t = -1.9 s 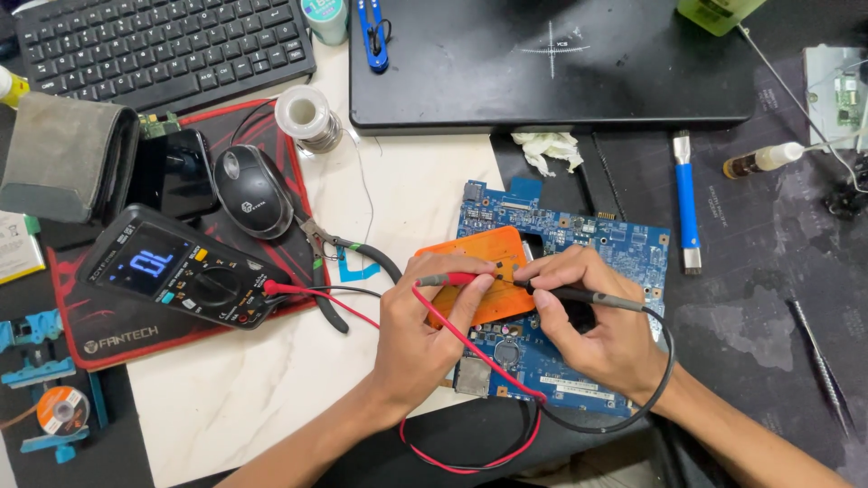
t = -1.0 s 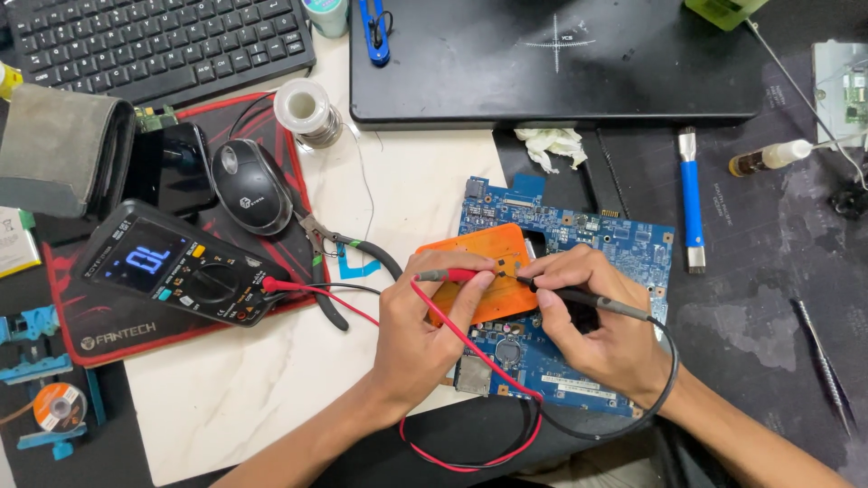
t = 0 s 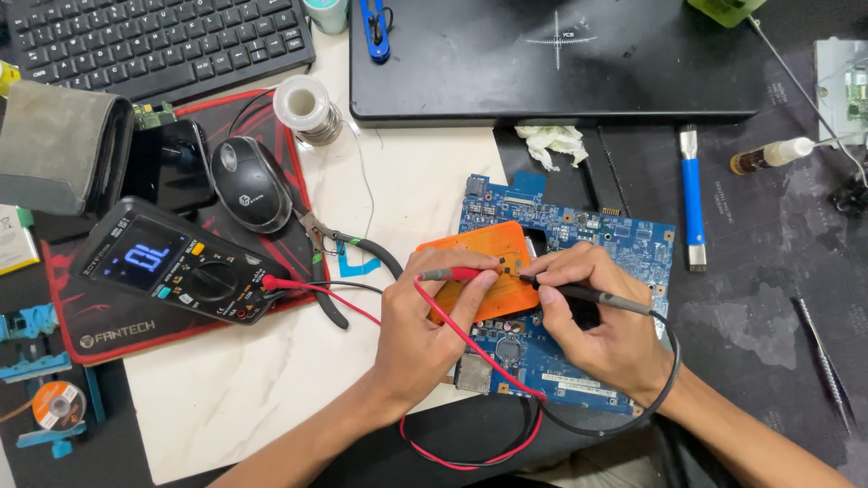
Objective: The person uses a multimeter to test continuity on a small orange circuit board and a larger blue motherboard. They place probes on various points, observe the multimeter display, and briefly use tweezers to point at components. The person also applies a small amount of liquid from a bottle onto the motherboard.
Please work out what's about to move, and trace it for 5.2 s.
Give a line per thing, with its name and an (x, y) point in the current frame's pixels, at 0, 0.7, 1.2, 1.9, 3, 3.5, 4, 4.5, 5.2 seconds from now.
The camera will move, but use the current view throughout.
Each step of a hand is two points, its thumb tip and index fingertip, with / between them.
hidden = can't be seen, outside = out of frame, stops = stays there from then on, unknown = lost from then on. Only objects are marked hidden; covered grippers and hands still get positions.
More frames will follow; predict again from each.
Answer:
black multimeter probe: (580, 291) (581, 293) (578, 292) (579, 291) (580, 291) (580, 290) (577, 311) stops

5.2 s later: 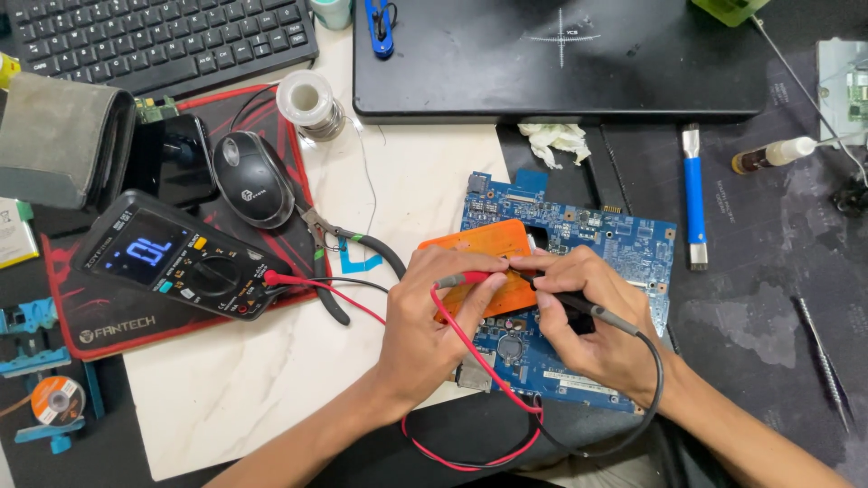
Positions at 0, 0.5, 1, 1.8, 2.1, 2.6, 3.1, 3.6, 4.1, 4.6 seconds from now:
red multimeter probe: (469, 277) (470, 277) (474, 282) (467, 279) (464, 281) (471, 290) (490, 333) (543, 201) (548, 216) (544, 216)
black multimeter probe: (578, 302) (578, 298) (577, 298) (613, 285) (605, 323) (601, 348) (688, 308) (684, 250) (687, 259) (678, 261)
left hand: (496, 284)/(498, 268) (497, 284)/(499, 268) (499, 287)/(500, 271) (496, 282)/(500, 268) (495, 280)/(499, 266) (502, 286)/(506, 272) (530, 304)/(537, 278) (570, 220)/(569, 207) (574, 227)/(573, 213) (569, 227)/(570, 212)
right hand: (537, 295)/(546, 283) (540, 291)/(548, 283) (540, 292)/(548, 283) (570, 280)/(578, 270) (571, 313)/(577, 298) (574, 337)/(573, 316) (657, 291)/(666, 280) (658, 244)/(663, 222) (648, 256)/(657, 237) (639, 257)/(648, 240)

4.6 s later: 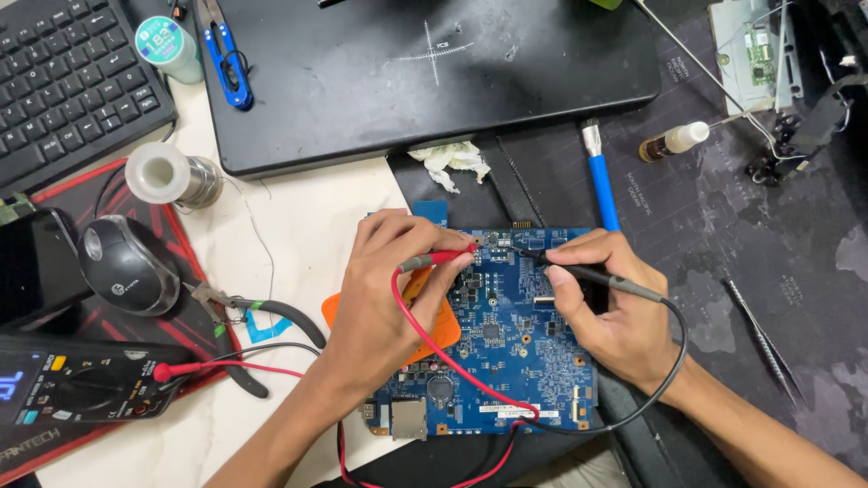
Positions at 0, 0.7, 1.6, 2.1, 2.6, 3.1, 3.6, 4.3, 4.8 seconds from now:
red multimeter probe: (438, 256) (438, 258) (438, 259) (438, 260) (438, 259) (438, 259) (465, 268) stops
left hand: (466, 264)/(464, 248) (465, 265)/(464, 248) (465, 267)/(463, 252) (465, 267)/(463, 250) (463, 268)/(462, 252) (468, 265)/(464, 251) (488, 274)/(485, 257) stops

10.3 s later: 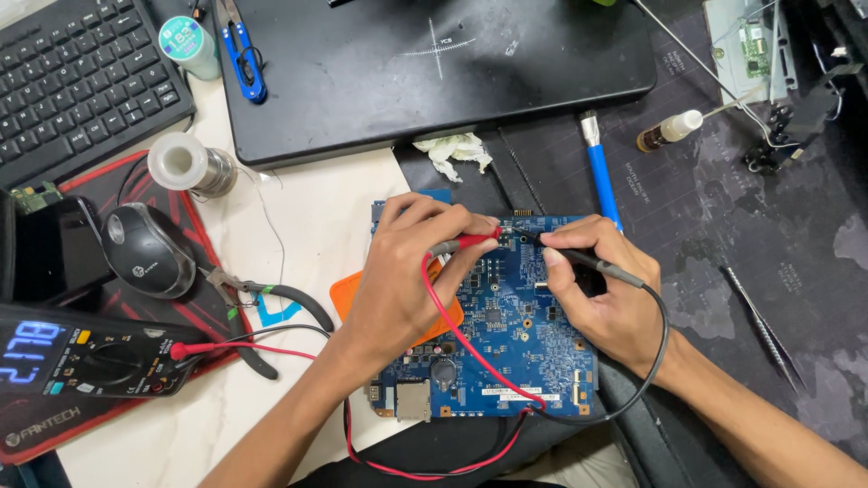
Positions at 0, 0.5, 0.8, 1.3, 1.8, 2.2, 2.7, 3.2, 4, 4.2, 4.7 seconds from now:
red multimeter probe: (467, 240) (466, 241) (466, 241) (448, 237) (524, 424) (376, 414) (356, 390) (367, 380) stops
black multimeter probe: (580, 258) (579, 256) (579, 257) (590, 269) (538, 411) (389, 381) (374, 356) (383, 347) (388, 349) stops
metal tweezers: (762, 325) (762, 325) (762, 325) (762, 325) (762, 325) (775, 315) (654, 283) (549, 304) (571, 286) (639, 229) (640, 223)
tiny black chip: hidden hidden hidden hidden (425, 295) (425, 295) (425, 295) (425, 295) (459, 287) (512, 246) (517, 240)
left hand: (488, 249)/(484, 235) (489, 249)/(483, 234) (488, 250)/(481, 235) (483, 244)/(479, 229) (532, 483)/(569, 472) (415, 403)/(413, 413) (405, 387)/(392, 382) (419, 387)/(402, 375) (422, 385)/(405, 376) (424, 390)/(406, 378) (422, 381)/(409, 375)
right hand: (549, 254)/(552, 237) (548, 254)/(552, 237) (547, 255)/(551, 238) (557, 257)/(553, 242) (573, 416)/(563, 352) (772, 364)/(795, 328) (594, 311)/(626, 283) (506, 318)/(520, 294) (531, 302)/(547, 275) (594, 253)/(619, 225) (607, 242)/(634, 215)

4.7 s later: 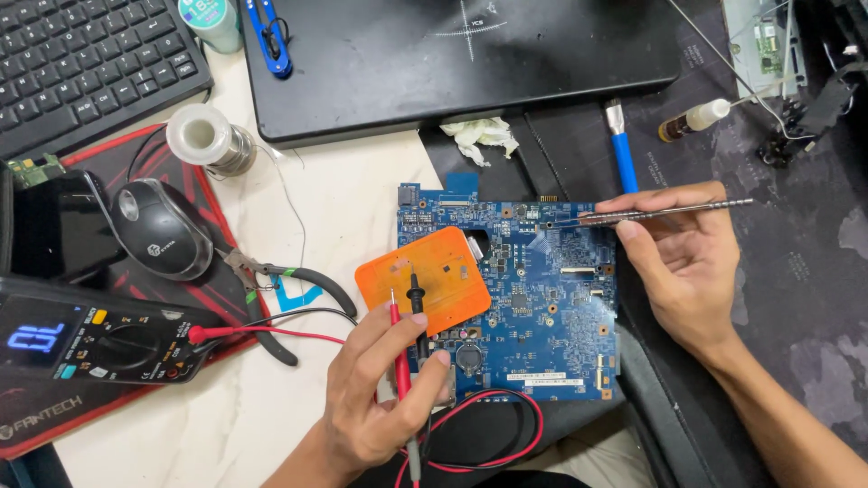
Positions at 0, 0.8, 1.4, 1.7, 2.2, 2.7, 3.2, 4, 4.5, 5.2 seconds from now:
red multimeter probe: (401, 366) (403, 365) (405, 366) (404, 365) (401, 362) (410, 388) (550, 361) (475, 226) (479, 236) (479, 234)
black multimeter probe: (420, 332) (421, 331) (422, 335) (420, 334) (423, 329) (444, 352) (575, 299) (599, 238) stops
metal tweezers: (648, 213) (620, 257) (546, 248) (543, 251) (624, 225) (724, 247) (731, 271) stops
left hand: (451, 365)/(445, 357) (452, 369)/(443, 357) (456, 377)/(444, 362) (455, 375)/(443, 360) (455, 372)/(449, 355) (473, 404)/(477, 378) (567, 348)/(607, 320) (509, 230)/(513, 218) stops
right hand: (625, 228)/(654, 201) (576, 271)/(603, 241) (521, 272)/(533, 241) (521, 275)/(531, 246) (593, 256)/(603, 220) (721, 289)/(749, 236) (581, 305)/(580, 280) (579, 242)/(590, 228) stops

